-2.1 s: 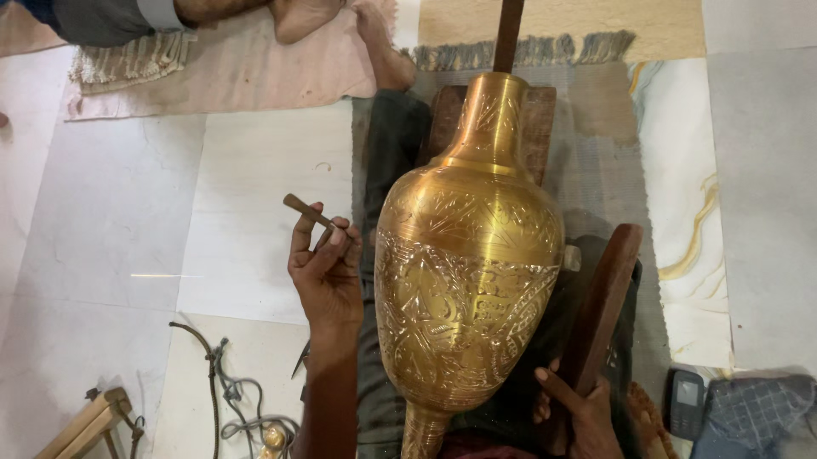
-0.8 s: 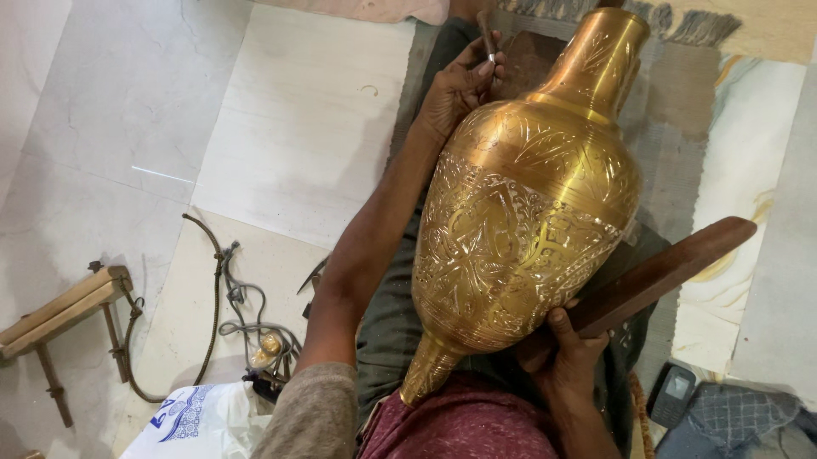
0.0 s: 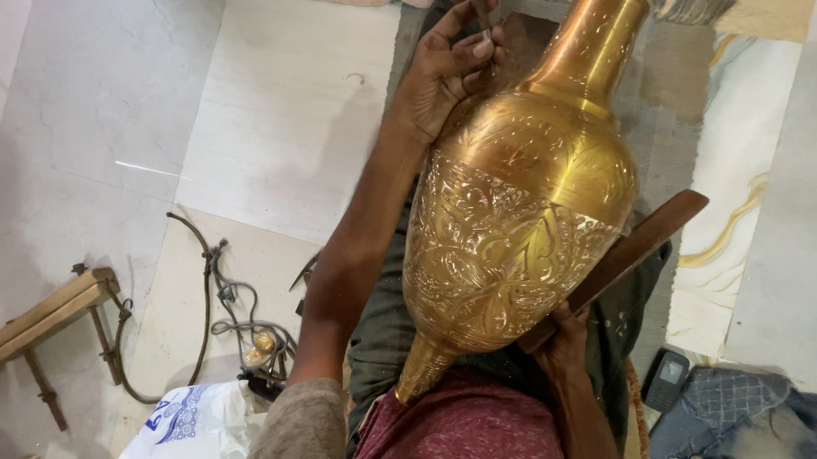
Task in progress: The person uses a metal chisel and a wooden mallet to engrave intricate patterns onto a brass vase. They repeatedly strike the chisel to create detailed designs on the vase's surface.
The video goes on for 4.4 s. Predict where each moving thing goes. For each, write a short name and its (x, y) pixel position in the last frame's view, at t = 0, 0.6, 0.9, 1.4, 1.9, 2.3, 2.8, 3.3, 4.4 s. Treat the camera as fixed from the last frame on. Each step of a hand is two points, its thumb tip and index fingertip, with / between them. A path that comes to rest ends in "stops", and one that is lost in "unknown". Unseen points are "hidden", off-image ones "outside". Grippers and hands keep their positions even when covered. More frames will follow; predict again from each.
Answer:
small metal chisel: (483, 18) (464, 78) (583, 225) (560, 223) (555, 210) (565, 225) (589, 243) (581, 243) (578, 239)
flat wooden mallet: (622, 264) (679, 296) (639, 303) (613, 307) (607, 296) (615, 300) (622, 232) (699, 198) (746, 162)
left hand: (483, 47)/(487, 7) (481, 139)/(480, 80) (544, 250)/(583, 202) (516, 242)/(557, 207) (542, 246)/(560, 198) (519, 247)/(563, 214) (502, 260)/(573, 229) (503, 262)/(560, 239) (521, 266)/(555, 225)
right hand: (557, 304)/(553, 274) (559, 321)/(585, 316) (555, 344)/(571, 341) (557, 355)/(578, 345) (554, 343)/(572, 336) (558, 339)/(572, 336) (611, 309)/(633, 297) (680, 311)/(690, 283) (674, 289)/(690, 263)

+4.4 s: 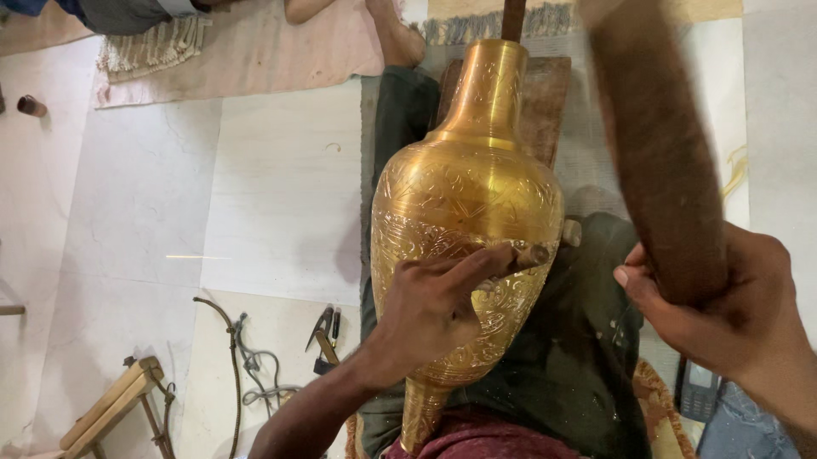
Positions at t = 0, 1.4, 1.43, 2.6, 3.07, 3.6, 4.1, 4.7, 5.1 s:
small metal chisel: (525, 259) (527, 265) (529, 261) (487, 275) (483, 257) (479, 234) (532, 263) stops
flat wooden mallet: (657, 153) (543, 218) (562, 210) (526, 238) (471, 247) (574, 205) (602, 239) (652, 261) (669, 269)
left hand: (477, 295)/(501, 250) (473, 299)/(507, 253) (473, 301)/(507, 253) (460, 306)/(492, 250) (460, 310)/(471, 256) (475, 270)/(479, 219) (468, 291)/(515, 256) stops
right hand: (633, 288)/(641, 259) (625, 305)/(633, 271) (623, 302)/(631, 271) (637, 294)/(641, 261) (615, 288)/(618, 252) (551, 293)/(560, 279) (607, 308)/(625, 289) (709, 316)/(715, 294) (695, 323)/(705, 291)

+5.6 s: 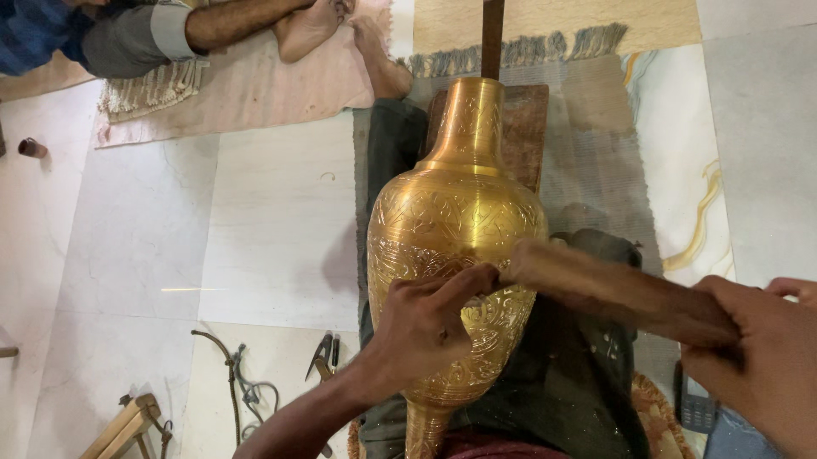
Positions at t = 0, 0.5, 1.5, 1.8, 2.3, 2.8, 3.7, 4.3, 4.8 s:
small metal chisel: (502, 278) (509, 284) (518, 275) (514, 271) (509, 276) (531, 271) (403, 278) (416, 292) (420, 285)
flat wooden mallet: (623, 293) (638, 287) (582, 288) (744, 276) (553, 253) (636, 258) (493, 233) (387, 256) (391, 232)
left hand: (459, 316)/(494, 274) (453, 319)/(486, 277) (451, 298)/(497, 266) (452, 298)/(496, 258) (465, 300)/(503, 260) (454, 302)/(507, 261) (407, 287)/(383, 260) (417, 288)/(407, 264) (428, 296)/(412, 268)
right hand: (671, 349)/(680, 330) (674, 337)/(680, 304) (568, 343)/(587, 336) (631, 303)/(641, 300) (609, 304)/(612, 280) (636, 341)/(646, 317) (551, 310)/(557, 265) (506, 269)/(491, 237) (549, 275)/(539, 245)

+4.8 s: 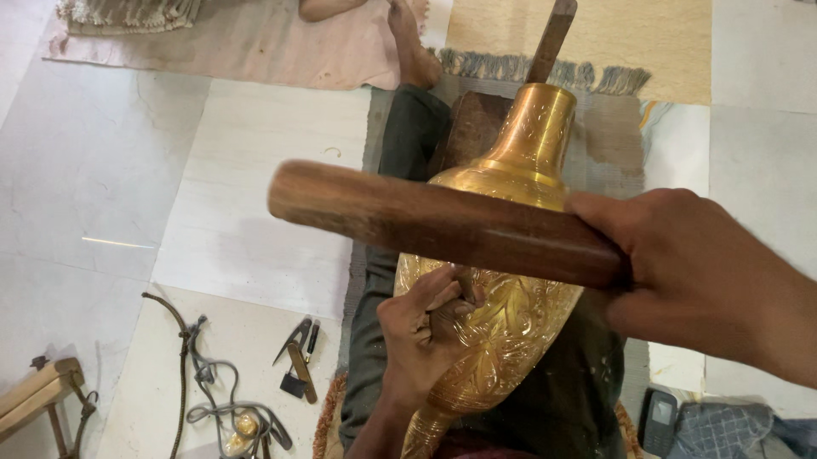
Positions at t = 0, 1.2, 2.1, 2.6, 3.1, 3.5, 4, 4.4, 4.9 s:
small metal chisel: (466, 286) (478, 272) (483, 274) (484, 276) (487, 277) (484, 281) (492, 296) (490, 304) (457, 270)
flat wooden mallet: (447, 224) (460, 183) (475, 224) (475, 150) (475, 223) (481, 231) (498, 255) (521, 259) (520, 225)
left hand: (468, 298)/(464, 266) (461, 282)/(477, 254) (454, 288)/(476, 260) (454, 293)/(474, 261) (455, 296)/(482, 267) (458, 301)/(480, 263) (457, 312)/(490, 271) (460, 315)/(494, 282) (454, 280)/(454, 250)
right hand: (619, 298)/(611, 267) (577, 276)/(591, 250) (610, 288)/(610, 263) (592, 298)/(597, 270) (600, 294)/(600, 258) (622, 299)/(617, 267) (630, 326)/(625, 286) (608, 325)/(621, 293) (586, 309)/(588, 274)

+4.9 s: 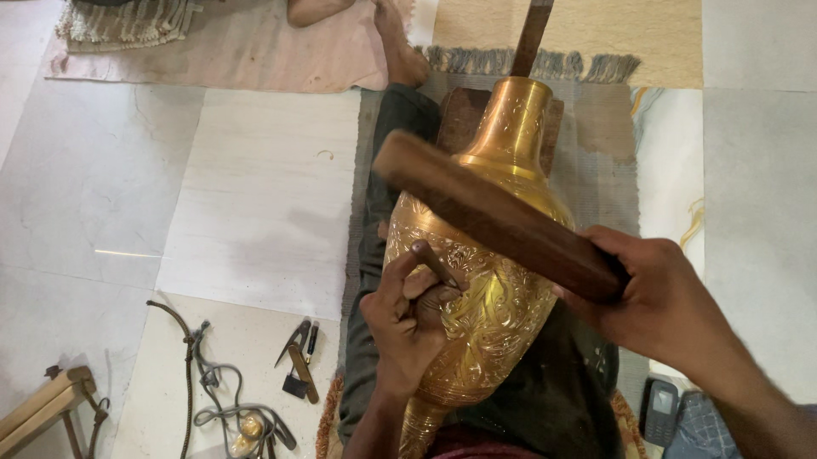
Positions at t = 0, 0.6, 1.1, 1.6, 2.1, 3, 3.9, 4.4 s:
small metal chisel: (437, 264) (440, 267) (443, 270) (454, 276) (461, 269) (451, 258) (460, 276) (313, 239)
flat wooden mallet: (500, 217) (413, 260) (389, 206) (412, 221) (427, 198) (690, 172) (430, 234) (713, 140)
left hand: (436, 273)/(432, 244) (431, 288)/(441, 271) (441, 276)/(439, 256) (438, 272)/(454, 265) (440, 277)/(458, 271) (449, 273)/(446, 239) (441, 274)/(443, 248) (347, 248)/(319, 234)
right hand: (568, 297)/(570, 262) (563, 279)/(556, 233) (558, 255)/(549, 221) (562, 270)/(564, 238) (553, 251)/(556, 213) (604, 293)/(618, 283) (574, 262)/(568, 233) (617, 246)/(635, 241)

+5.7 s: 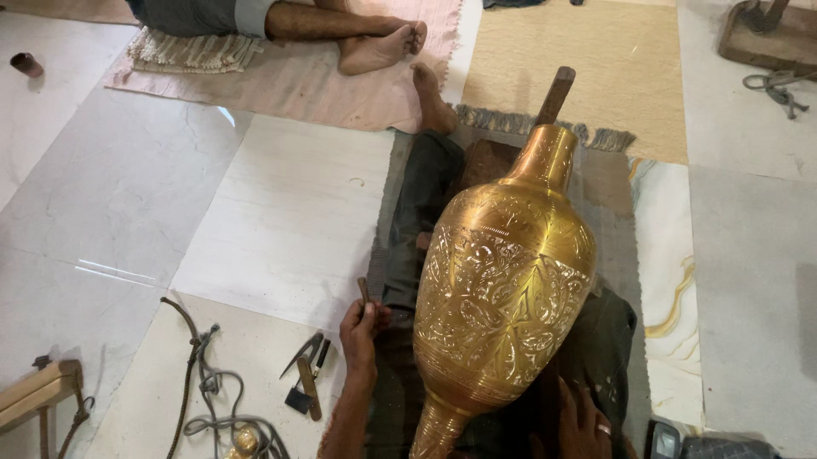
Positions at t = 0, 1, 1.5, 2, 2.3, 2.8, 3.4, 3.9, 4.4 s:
small metal chisel: (365, 293) (477, 172) (472, 167) (467, 162) (464, 159) (452, 168) (436, 186) (425, 200) (430, 169)
flat wooden mallet: (546, 402) (527, 401) (527, 401) (527, 401) (527, 401) (527, 401) hidden hidden hidden
left hand: (370, 302)/(380, 303) (488, 184)/(503, 182) (460, 192)/(475, 186) (469, 186)/(483, 183) (465, 177)/(474, 179) (461, 179)/(469, 193) (450, 195)/(468, 193) (417, 170)/(422, 190) (440, 172)/(443, 187)
right hand: (530, 434)/(558, 372) (441, 424)/(461, 385) (446, 424)/(458, 380) (441, 421)/(457, 373) (441, 429)/(435, 398) (445, 428)/(431, 407) (453, 441)/(438, 419) (478, 418)/(461, 410) (467, 430)/(468, 420)

